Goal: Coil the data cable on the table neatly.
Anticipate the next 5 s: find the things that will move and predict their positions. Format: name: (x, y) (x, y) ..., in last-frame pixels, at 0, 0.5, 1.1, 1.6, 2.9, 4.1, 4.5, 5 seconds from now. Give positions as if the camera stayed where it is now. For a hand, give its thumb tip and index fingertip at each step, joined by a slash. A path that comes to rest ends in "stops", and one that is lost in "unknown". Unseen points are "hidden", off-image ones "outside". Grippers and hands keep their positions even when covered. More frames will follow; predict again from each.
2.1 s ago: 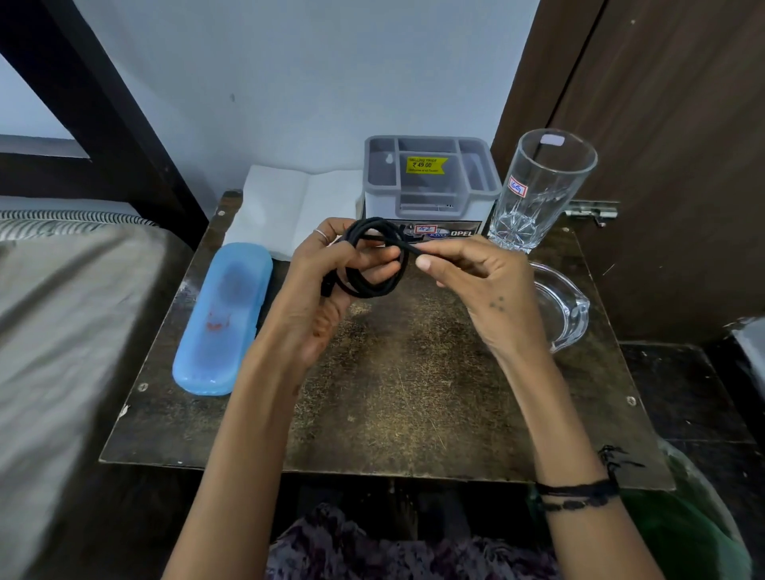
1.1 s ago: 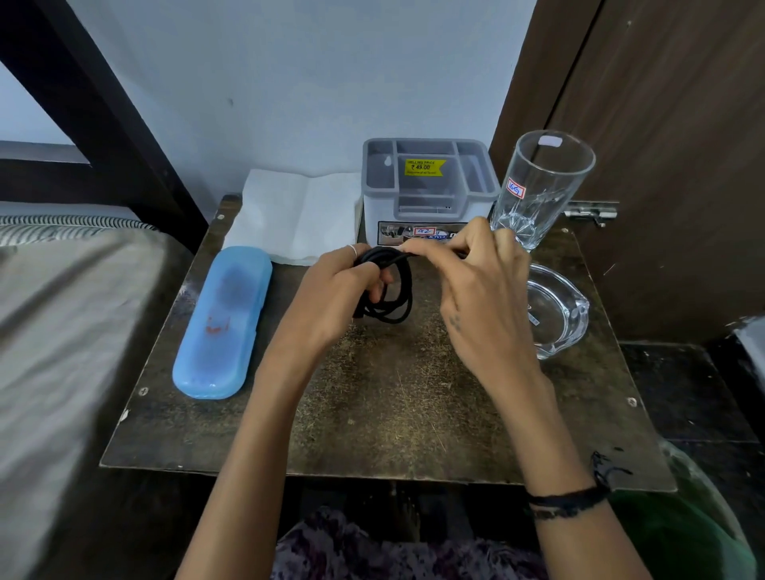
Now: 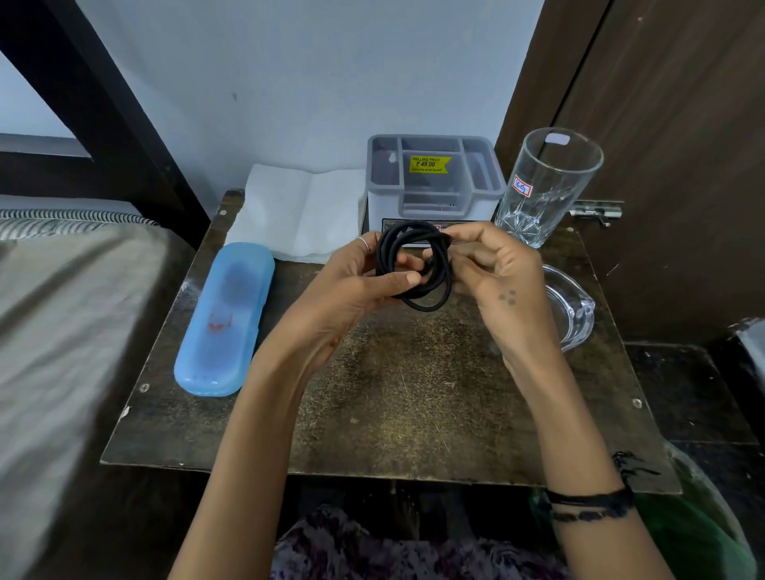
black data cable: (415, 263) (408, 272) (405, 264) (411, 246) (415, 270) (317, 297) (307, 299) (296, 298)
left hand: (419, 279)/(419, 253) (413, 285)/(417, 254) (409, 295)/(410, 260) (410, 287)/(415, 250) (414, 282)/(419, 259) (322, 299)/(300, 256) (317, 300)/(302, 254) (263, 215)/(259, 199)
right hand: (444, 253)/(436, 236) (436, 268)/(425, 249) (426, 266)/(432, 240) (433, 262)/(450, 236) (429, 265)/(409, 249) (344, 286)/(351, 273) (338, 296)/(343, 276) (346, 238)/(356, 232)

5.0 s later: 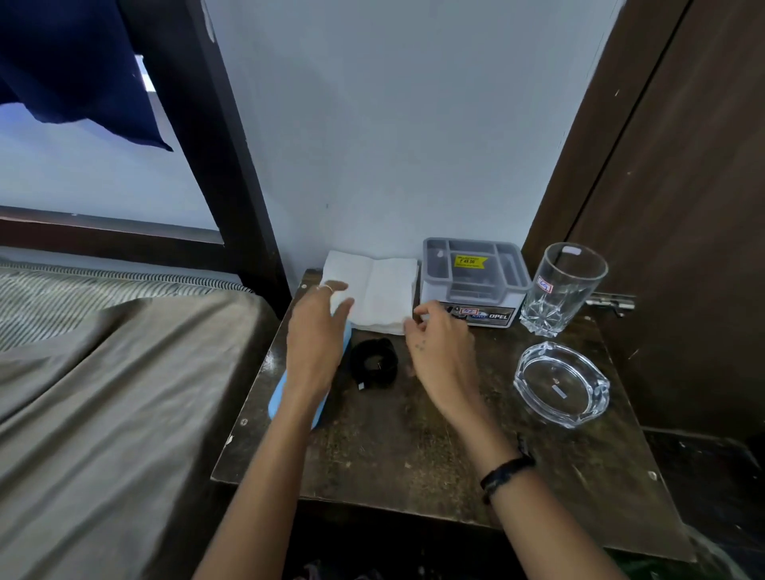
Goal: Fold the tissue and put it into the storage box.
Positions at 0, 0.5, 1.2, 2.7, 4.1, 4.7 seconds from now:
white tissues: (372, 291) (365, 284) (372, 258) (456, 396) (471, 366) (450, 388)
left hand: (347, 294)/(344, 282) (350, 299)/(322, 292) (350, 268)/(330, 256) (408, 366)/(399, 370) (417, 352)/(400, 335) (412, 366)/(398, 345)
right hand: (408, 315)/(413, 310) (390, 305)/(406, 280) (388, 294)/(393, 272) (505, 375)/(517, 370) (501, 373)/(509, 350) (485, 383)/(497, 375)

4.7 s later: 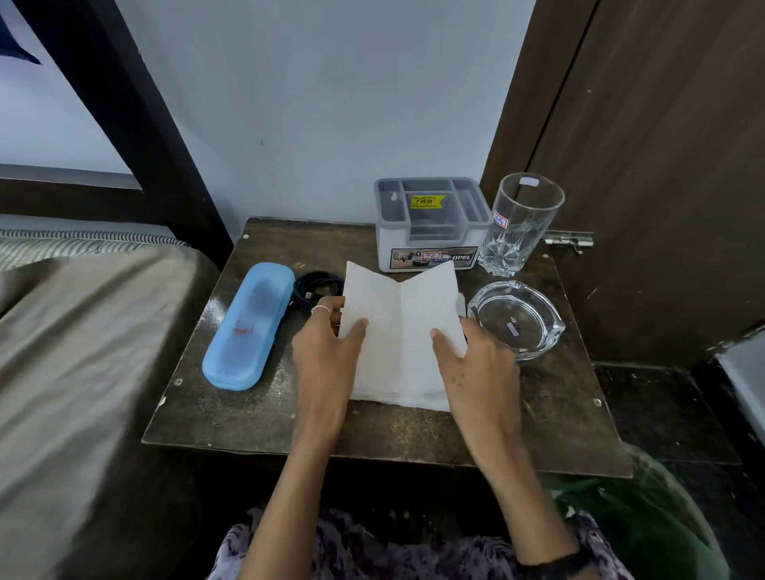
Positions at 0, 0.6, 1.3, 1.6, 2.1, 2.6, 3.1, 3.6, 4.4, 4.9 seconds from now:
white tissues: (400, 334) (401, 339) (403, 321) (402, 314) (407, 314) (442, 297) (433, 301) (430, 298) (427, 300) (434, 296)
left hand: (360, 313)/(345, 293) (360, 318)/(343, 298) (362, 305)/(358, 294) (363, 301)/(341, 272) (367, 297)/(360, 276) (424, 307)/(439, 292) (421, 309)/(399, 264) (409, 309)/(405, 254) (400, 293)/(395, 247) (403, 316)/(411, 306)
right hand: (435, 325)/(450, 317) (437, 335)/(462, 304) (431, 326)/(431, 313) (436, 325)/(435, 304) (434, 322)/(446, 305) (433, 307)/(443, 275) (424, 314)/(442, 276) (419, 319)/(434, 282) (420, 324)/(423, 290) (421, 325)/(431, 291)

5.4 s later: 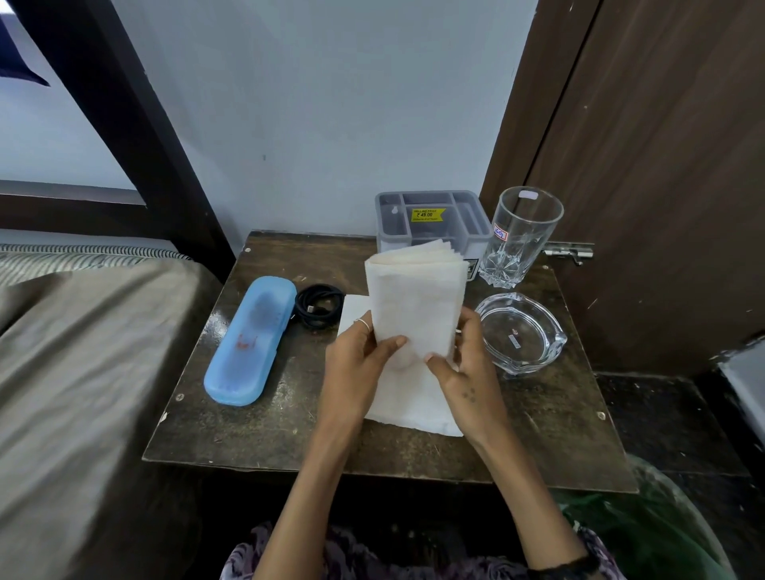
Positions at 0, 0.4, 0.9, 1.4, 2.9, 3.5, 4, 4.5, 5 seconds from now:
white tissues: (415, 305) (424, 310) (434, 291) (443, 154) (442, 143) (436, 153) (434, 154) (432, 164) (432, 173)
left hand: (403, 334)/(409, 321) (404, 336)/(406, 326) (400, 333)/(407, 321) (418, 203)/(416, 183) (413, 190)/(411, 172) (403, 195)/(400, 185) (415, 197)/(399, 199) (417, 190)/(409, 182) (406, 201)/(401, 198)
right hand: (423, 354)/(431, 310) (417, 347)/(420, 316) (430, 336)/(431, 309) (456, 194)/(456, 176) (447, 180)/(457, 166) (431, 195)/(448, 186) (440, 201)/(449, 180) (438, 186)/(453, 186) (440, 196)/(446, 175)

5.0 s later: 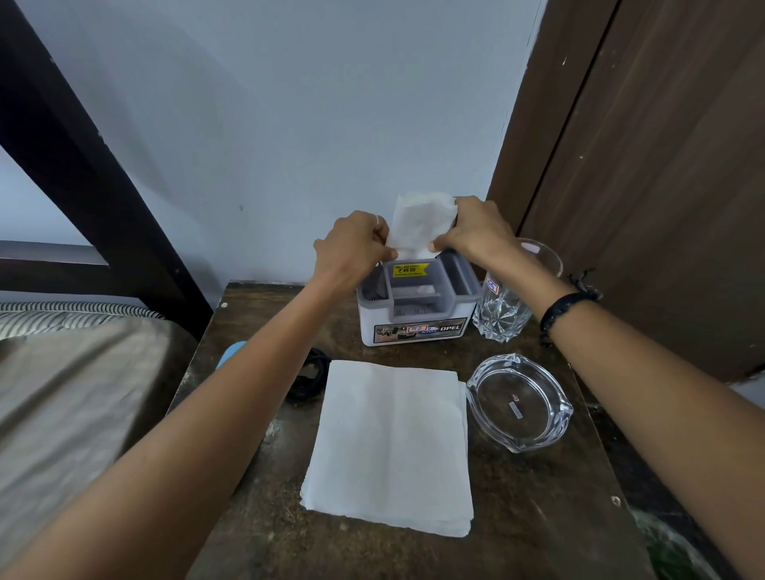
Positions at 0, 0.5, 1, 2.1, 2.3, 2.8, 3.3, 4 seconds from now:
white tissues: (390, 445) (390, 445) (390, 445) (390, 445) (390, 445) (393, 447) (420, 454) (425, 440)
left hand: (394, 254)/(388, 253) (385, 244)/(384, 244) (382, 247)/(383, 240) (363, 368)/(350, 329) (352, 443)/(334, 395) (367, 454)/(340, 438) (449, 497)/(419, 448) (402, 464)/(412, 434)
right hand: (430, 248)/(435, 224) (428, 237)/(433, 203) (431, 240)/(434, 210) (423, 340)/(420, 328) (429, 418)/(427, 406) (434, 498)/(463, 440) (440, 450)/(435, 445) (413, 473)/(426, 415)

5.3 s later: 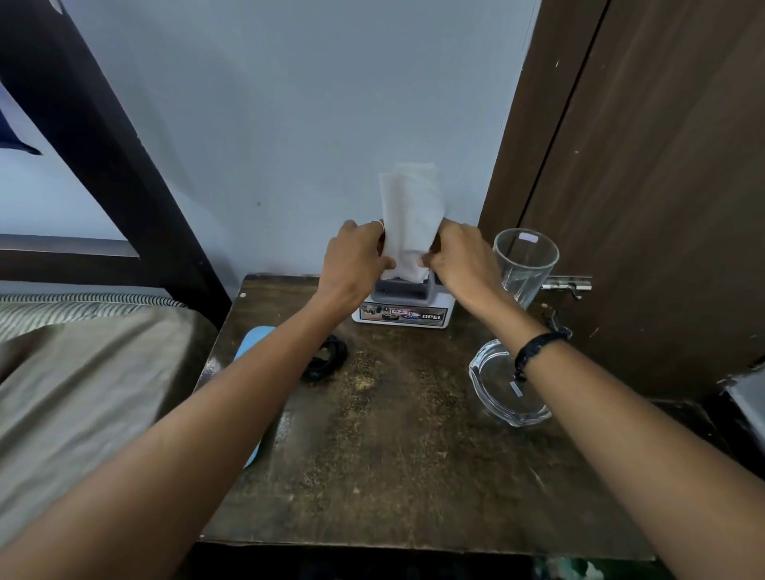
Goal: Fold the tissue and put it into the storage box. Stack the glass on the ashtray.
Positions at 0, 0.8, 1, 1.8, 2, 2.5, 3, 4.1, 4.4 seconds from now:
white tissues: (410, 225) (407, 230) (406, 236) stops
clear drinking glass: (520, 268) (520, 268) (520, 268) (520, 268) (520, 268) (520, 268) (514, 279) (545, 290) (533, 342)
left hand: (393, 259)/(383, 249) (390, 241)/(377, 238) (390, 252)/(374, 254) (390, 250)/(378, 237) (392, 258)/(379, 244) (420, 308)/(425, 294) (516, 343)/(502, 293) (574, 336)/(535, 275) (565, 384)/(521, 322)
right hand: (427, 253)/(426, 239) (423, 243)/(426, 231) (424, 251)/(427, 246) (428, 238)/(431, 216) (426, 239)/(431, 223) (430, 281)/(429, 269) (520, 320)/(540, 296) (532, 339)/(556, 282) (524, 384)/(549, 324)

